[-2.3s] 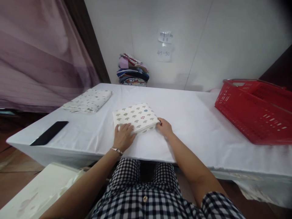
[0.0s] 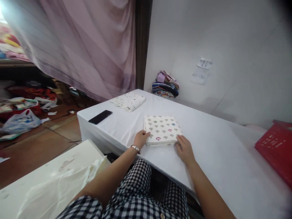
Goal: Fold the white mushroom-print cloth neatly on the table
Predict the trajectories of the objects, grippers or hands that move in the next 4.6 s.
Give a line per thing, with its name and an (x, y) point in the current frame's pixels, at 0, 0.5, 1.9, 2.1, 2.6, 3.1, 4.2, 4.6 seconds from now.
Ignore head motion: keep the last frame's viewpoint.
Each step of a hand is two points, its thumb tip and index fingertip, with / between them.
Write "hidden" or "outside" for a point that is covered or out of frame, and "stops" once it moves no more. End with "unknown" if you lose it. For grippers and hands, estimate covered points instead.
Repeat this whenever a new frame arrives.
white mushroom-print cloth: (162, 130) (162, 129) (168, 131) (170, 129) (173, 129) (176, 135) stops
left hand: (148, 134)/(146, 138) (147, 128)/(146, 132) (154, 131)/(151, 129) (155, 129)/(153, 129) (159, 126)/(160, 122) (163, 135)/(159, 131) (166, 132)/(164, 133) (165, 133)/(163, 132)
right hand: (178, 144)/(176, 137) (178, 144)/(175, 137) (186, 130)/(187, 123) (184, 128)/(183, 123) (174, 152)/(175, 143) (193, 142)/(197, 141) (190, 140)/(190, 144) (189, 139)/(189, 142)

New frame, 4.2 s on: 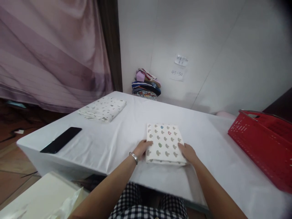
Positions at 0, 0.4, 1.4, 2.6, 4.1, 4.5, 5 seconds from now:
white mushroom-print cloth: (165, 142) (164, 143) (156, 137) stops
left hand: (154, 142)/(153, 142) (153, 142)/(151, 141) (143, 134)/(141, 133) (142, 137)/(141, 138) (149, 152)/(151, 151) (150, 156)/(152, 151) (148, 153)/(151, 153)
right hand: (179, 144)/(179, 147) (178, 144)/(178, 146) (173, 141)/(177, 136) (171, 152)/(174, 142) (161, 154)/(158, 152) (159, 159)/(156, 153) (159, 156)/(156, 156)

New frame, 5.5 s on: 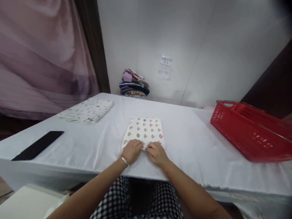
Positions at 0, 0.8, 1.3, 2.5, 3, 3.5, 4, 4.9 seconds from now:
white mushroom-print cloth: (145, 131) (139, 129) (138, 127) stops
left hand: (141, 148)/(142, 149) (121, 135)/(125, 133) (119, 139)/(127, 134) (151, 137)/(154, 136) (156, 134)/(157, 134) (158, 134)/(158, 135) (157, 136)/(158, 136) (151, 134)/(152, 135)
right hand: (149, 151)/(146, 152) (164, 133)/(160, 129) (160, 135)/(157, 130) (160, 133)/(156, 131) (161, 135)/(157, 130) (161, 135)/(158, 131) (161, 138)/(156, 133) (158, 138)/(156, 132)

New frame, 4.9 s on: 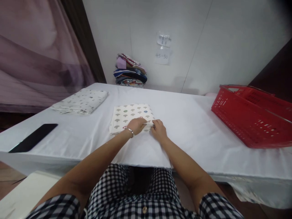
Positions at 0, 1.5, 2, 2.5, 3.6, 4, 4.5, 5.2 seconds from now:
left hand: (146, 124)/(147, 124) (147, 127)/(147, 127) (146, 127)/(147, 124) (146, 127)/(147, 127) (114, 133)/(118, 128) (110, 135)/(113, 129) (118, 126)/(112, 123) (117, 122)/(115, 127)
right hand: (154, 127)/(152, 122) (154, 126)/(151, 120) (155, 126)/(151, 122) (154, 127)/(150, 124) (150, 130)/(146, 124) (149, 132)/(144, 126) (134, 133)/(131, 126) (125, 133)/(125, 126)

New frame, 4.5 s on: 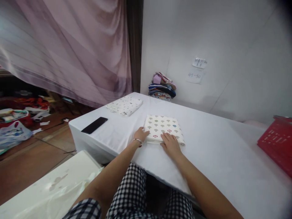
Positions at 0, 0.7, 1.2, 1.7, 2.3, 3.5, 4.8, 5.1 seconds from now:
white mushroom-print cloth: (163, 128) (165, 129) (164, 130) (164, 130) (167, 131) (164, 130) (171, 129) (175, 131)
left hand: (149, 132)/(144, 128) (150, 128)/(147, 131) (149, 127)/(147, 131) (147, 125)/(145, 128) (146, 125)/(144, 128) (145, 123)/(147, 121) (156, 133)/(154, 132) (163, 145)/(161, 146)
right hand: (162, 142)/(160, 135) (156, 140)/(156, 133) (147, 149)/(147, 138) (149, 147)/(147, 141) (153, 125)/(154, 121) (149, 148)/(146, 144) (180, 150)/(172, 144) (207, 148)/(200, 144)

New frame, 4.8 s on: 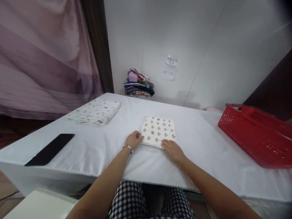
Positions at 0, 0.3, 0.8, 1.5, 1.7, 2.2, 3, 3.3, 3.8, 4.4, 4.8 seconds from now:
white mushroom-print cloth: (158, 130) (162, 132) (163, 131) (162, 131) (162, 131) (152, 134) stops
left hand: (143, 138)/(141, 137) (153, 149)/(151, 150) (148, 142)/(147, 142) (143, 122)/(143, 116) (143, 121)/(144, 118) (128, 127)/(130, 124) (162, 153)/(161, 147) (169, 146)/(168, 141) (171, 139)/(171, 138) (173, 141)/(171, 140) (170, 142)/(171, 142)
right hand: (169, 149)/(161, 144) (190, 140)/(184, 137) (156, 152)/(155, 142) (159, 151)/(154, 142) (159, 150)/(154, 142) (155, 154)/(149, 150) (178, 139)/(177, 140) (174, 137)/(176, 138) (175, 137)/(175, 137) (176, 134)/(176, 135) (175, 134)/(175, 135)

